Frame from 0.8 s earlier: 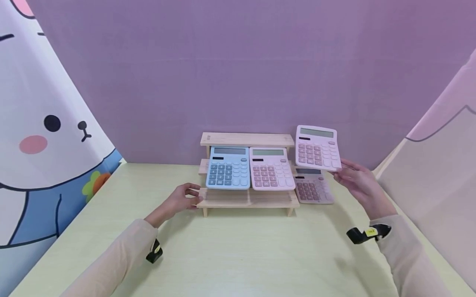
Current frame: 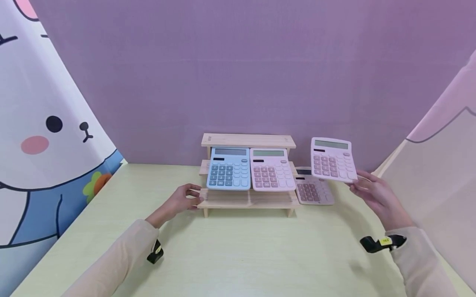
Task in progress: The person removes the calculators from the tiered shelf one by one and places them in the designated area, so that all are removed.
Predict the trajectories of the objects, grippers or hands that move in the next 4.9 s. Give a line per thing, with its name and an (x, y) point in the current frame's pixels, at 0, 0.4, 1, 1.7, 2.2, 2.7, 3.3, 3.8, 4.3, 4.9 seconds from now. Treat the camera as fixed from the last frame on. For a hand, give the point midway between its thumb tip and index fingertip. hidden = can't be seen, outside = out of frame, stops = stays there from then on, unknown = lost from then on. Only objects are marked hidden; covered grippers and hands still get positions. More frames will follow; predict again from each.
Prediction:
pink calculator: (332, 159) (340, 168) (347, 182) (354, 186) (355, 189) (353, 188) stops
right hand: (353, 177) (360, 186) (367, 199) (374, 204) (374, 205) unknown

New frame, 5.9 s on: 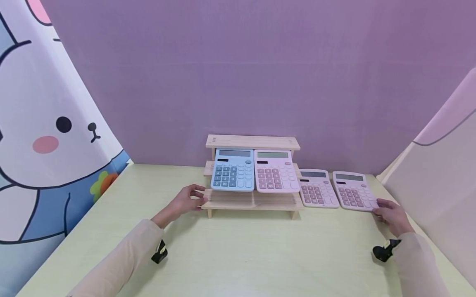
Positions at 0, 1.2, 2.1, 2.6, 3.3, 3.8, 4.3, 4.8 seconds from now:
right hand: (374, 207) (362, 198) (334, 195) (320, 197) (303, 194) (297, 188) stops

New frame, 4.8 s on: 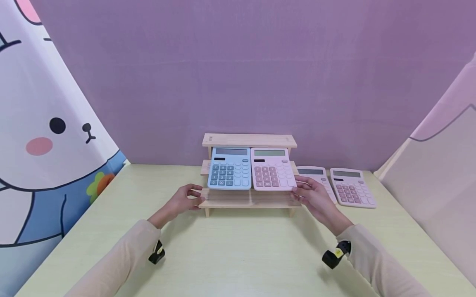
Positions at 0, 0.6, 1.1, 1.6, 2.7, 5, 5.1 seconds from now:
pink calculator: (273, 169) (273, 169) (274, 170) (275, 170) (289, 170) hidden (329, 196)
right hand: (293, 184) (292, 184) (293, 186) (294, 186) (309, 188) unknown

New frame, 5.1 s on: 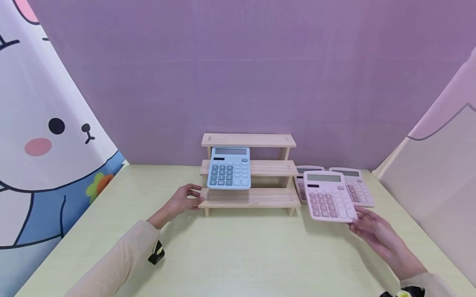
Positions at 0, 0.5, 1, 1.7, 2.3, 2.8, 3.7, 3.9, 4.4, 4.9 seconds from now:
pink calculator: (329, 196) (327, 204) (325, 210) stops
right hand: (353, 217) (352, 224) (351, 227) (348, 229) (346, 231) (348, 232) (349, 231) (349, 231) (349, 231) (351, 227)

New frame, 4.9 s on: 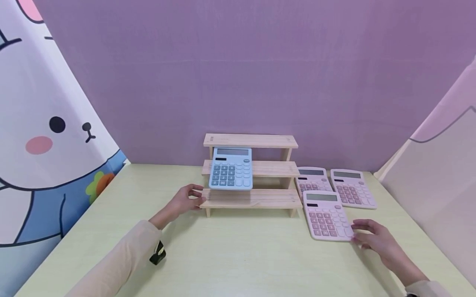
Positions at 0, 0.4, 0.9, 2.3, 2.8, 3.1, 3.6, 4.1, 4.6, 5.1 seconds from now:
right hand: (353, 229) (349, 220) (334, 214) (284, 203) (268, 193) (261, 190) (252, 184) stops

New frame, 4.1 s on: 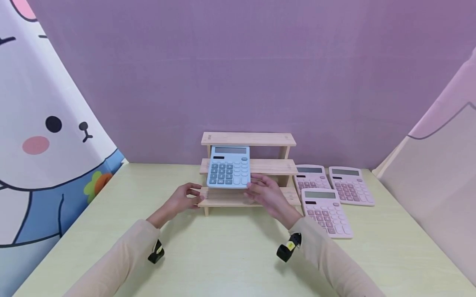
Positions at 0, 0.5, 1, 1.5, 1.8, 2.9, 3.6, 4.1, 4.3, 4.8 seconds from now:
blue calculator: (229, 167) (229, 167) (229, 167) (230, 168) (230, 169) (241, 172) (261, 173) (273, 175) (279, 176) (291, 178)
right hand: (247, 181) (247, 181) (247, 182) (248, 184) (249, 184) (261, 187) (280, 190) (293, 192) (299, 192) (312, 195)

